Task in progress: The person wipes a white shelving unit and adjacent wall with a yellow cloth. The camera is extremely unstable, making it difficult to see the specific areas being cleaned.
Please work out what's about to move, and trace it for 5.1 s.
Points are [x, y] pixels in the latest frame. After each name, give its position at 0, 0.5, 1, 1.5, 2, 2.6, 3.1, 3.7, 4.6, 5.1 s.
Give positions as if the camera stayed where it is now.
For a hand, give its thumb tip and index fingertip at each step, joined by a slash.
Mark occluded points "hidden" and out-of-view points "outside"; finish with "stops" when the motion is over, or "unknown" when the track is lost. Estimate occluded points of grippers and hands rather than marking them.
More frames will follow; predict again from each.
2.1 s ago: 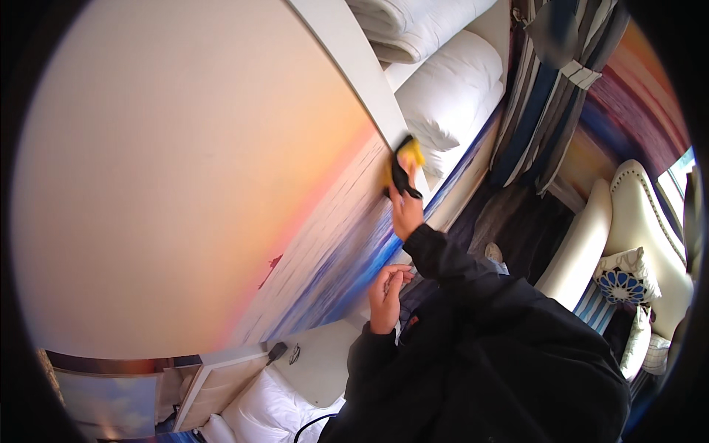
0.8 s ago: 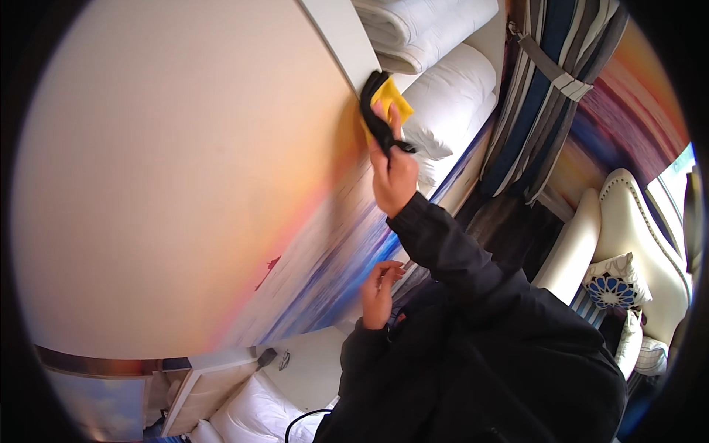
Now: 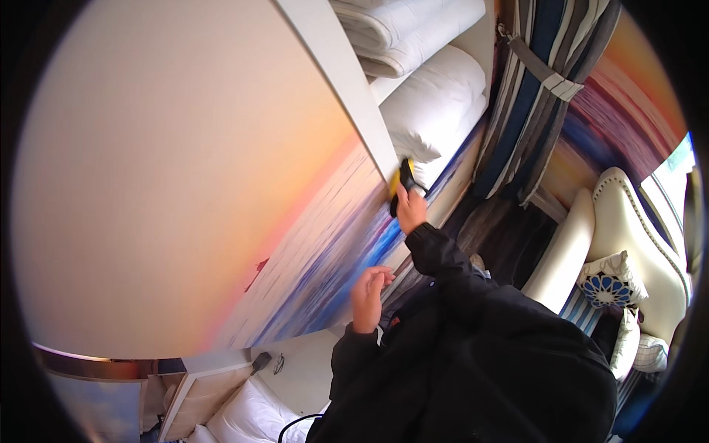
yellow cloth with black trim: [403, 182] [398, 159] [402, 177] [403, 181] [409, 207] [412, 194] [440, 184] [486, 62] [487, 14] [485, 31]
left hand: [380, 274]/[389, 271] [377, 277]/[385, 274] [375, 274]/[383, 271] [381, 269]/[388, 267] [377, 267]/[386, 264] [387, 262]/[394, 255] [429, 225]/[435, 218] [496, 144]/[498, 140] [505, 114]/[507, 112] [493, 108]/[495, 108]
right hand: [396, 184]/[398, 190] [385, 175]/[387, 183] [389, 189]/[391, 185] [390, 186]/[388, 193] [410, 197]/[406, 206] [405, 193]/[408, 205] [442, 167]/[437, 174] [482, 67]/[482, 75] [487, 22]/[489, 26] [482, 46]/[482, 29]

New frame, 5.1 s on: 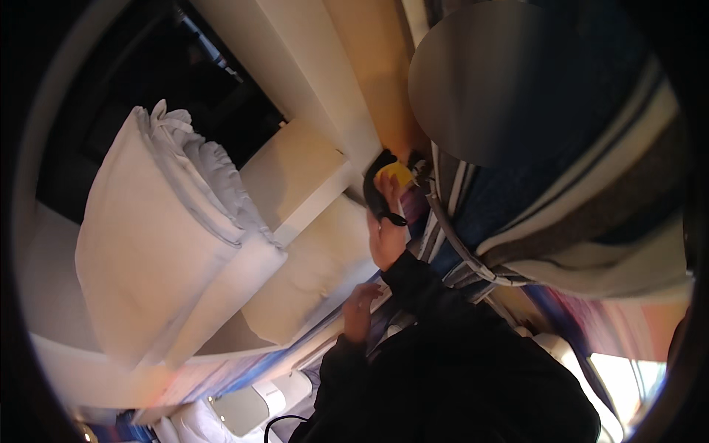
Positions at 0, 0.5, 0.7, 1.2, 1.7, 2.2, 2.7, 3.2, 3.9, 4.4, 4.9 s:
yellow cloth with black trim: [387, 182] [365, 179] [390, 216] [406, 226] [402, 221] [394, 204] [373, 190] [391, 185] [407, 212] [401, 193] [388, 188]
left hand: [371, 293]/[378, 288] [377, 292]/[383, 286] [369, 287]/[375, 281] [362, 290]/[370, 287] [350, 298]/[358, 295] [353, 297]/[361, 295] [358, 296]/[366, 293] [361, 290]/[368, 285] [368, 286]/[375, 282] [364, 290]/[371, 285] [363, 289]/[371, 286]
right hand: [369, 215]/[378, 183] [356, 214]/[355, 186] [380, 233]/[380, 212] [400, 226]/[403, 225] [400, 223]/[401, 229] [388, 216]/[394, 213] [371, 212]/[375, 212] [386, 208]/[390, 213] [397, 221]/[400, 223] [394, 207]/[394, 212] [382, 209]/[386, 208]

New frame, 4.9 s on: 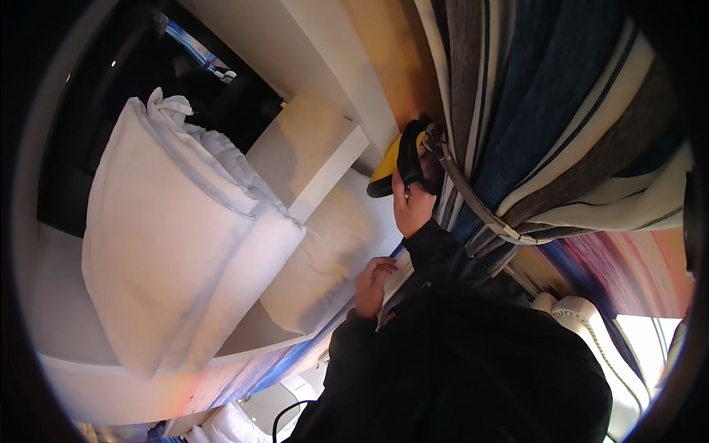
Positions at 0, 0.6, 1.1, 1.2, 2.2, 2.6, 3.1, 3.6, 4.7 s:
yellow cloth with black trim: [400, 158] [400, 165] [394, 172] [421, 196] [403, 198] [411, 190] [418, 193] [419, 201] [422, 216]
left hand: [385, 267]/[392, 263] [384, 266]/[392, 262] [375, 271]/[383, 267] [372, 273]/[380, 269] [381, 304]/[386, 298] [411, 319]/[415, 313] [416, 302]/[421, 296] [412, 284]/[416, 275] [422, 298]/[426, 294]
right hand: [396, 180]/[400, 179] [395, 190]/[398, 179] [388, 199]/[391, 175] [416, 207]/[419, 199] [401, 202]/[402, 194] [410, 199]/[412, 199] [418, 191]/[416, 189] [417, 195]/[418, 185] [417, 213]/[417, 205]

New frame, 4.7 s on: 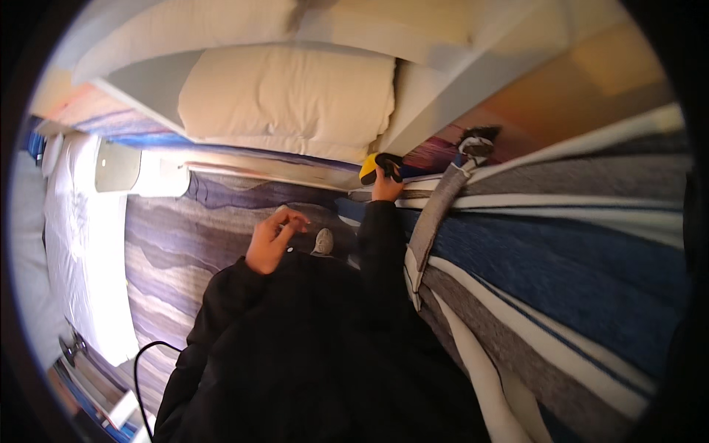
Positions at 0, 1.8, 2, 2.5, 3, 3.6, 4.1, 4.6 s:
yellow cloth with black trim: [379, 167] [159, 114] [180, 135] [158, 127] [205, 230] [191, 238] [174, 113] [176, 96]
left hand: [297, 220]/[304, 221] [152, 211]/[150, 201] [162, 218]/[158, 204] [161, 205]/[163, 197] [194, 242]/[211, 230] [172, 238]/[186, 222] [187, 117]/[164, 109] [196, 108]/[171, 95]
right hand: [379, 161]/[387, 157] [157, 115]/[161, 106] [179, 137]/[181, 129] [160, 142]/[159, 133] [208, 238]/[204, 234] [220, 246]/[220, 233] [266, 216]/[269, 205] [256, 207]/[260, 200]

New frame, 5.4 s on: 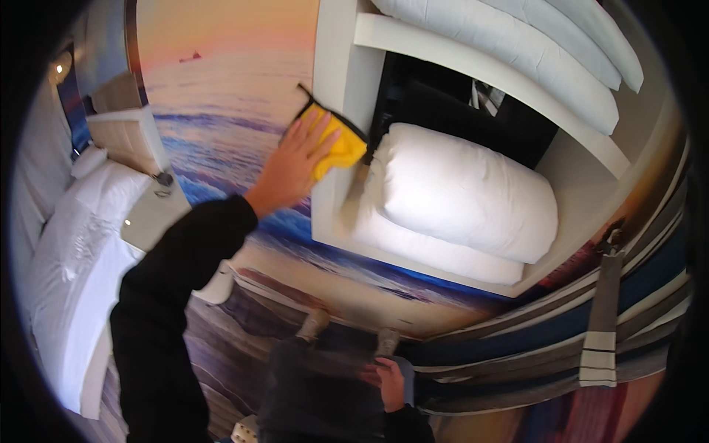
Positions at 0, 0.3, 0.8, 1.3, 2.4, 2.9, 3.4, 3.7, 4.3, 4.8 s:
yellow cloth with black trim: [329, 141] [327, 209] [324, 216] [322, 224] [331, 244] [372, 262] [446, 295] [412, 317] [292, 257] [381, 262]
left hand: [328, 168]/[341, 135] [330, 225]/[330, 198] [331, 224]/[325, 195] [331, 231]/[323, 204] [344, 256]/[324, 234] [391, 268]/[381, 260] [445, 296]/[446, 298] [394, 303]/[410, 302] [245, 282]/[265, 285] [332, 316]/[343, 323]
right hand: [379, 367]/[376, 359] [353, 359]/[351, 351] [352, 354]/[350, 347] [353, 359]/[351, 352] [351, 365]/[350, 357] [356, 357]/[352, 349] [389, 361]/[386, 348] [426, 359]/[409, 331] [317, 263]/[302, 251] [402, 270]/[388, 257]

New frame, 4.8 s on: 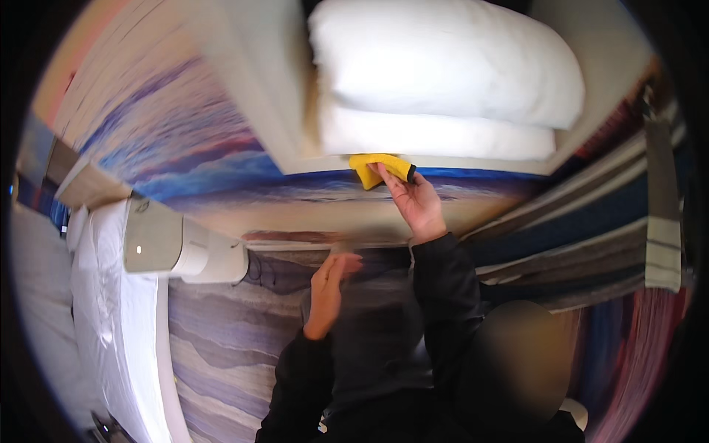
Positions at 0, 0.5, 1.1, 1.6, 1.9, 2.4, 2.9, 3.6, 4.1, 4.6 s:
yellow cloth with black trim: [380, 169] [580, 143] [588, 122] [553, 158] [522, 177] [304, 175] [362, 203] [503, 173] [306, 169] [350, 168]
left hand: [340, 258]/[357, 259] [473, 253]/[479, 258] [487, 292]/[491, 295] [469, 287]/[474, 278] [456, 293]/[463, 285] [316, 306]/[322, 293] [353, 300]/[362, 289] [441, 296]/[449, 291] [324, 309]/[336, 302] [335, 311]/[349, 305]
right hand: [409, 170]/[386, 160] [571, 148]/[569, 144] [567, 129]/[584, 118] [535, 169]/[552, 152] [516, 175]/[515, 172] [289, 184]/[291, 182] [376, 190]/[363, 189] [482, 174]/[490, 167] [293, 193]/[307, 161] [345, 194]/[353, 160]

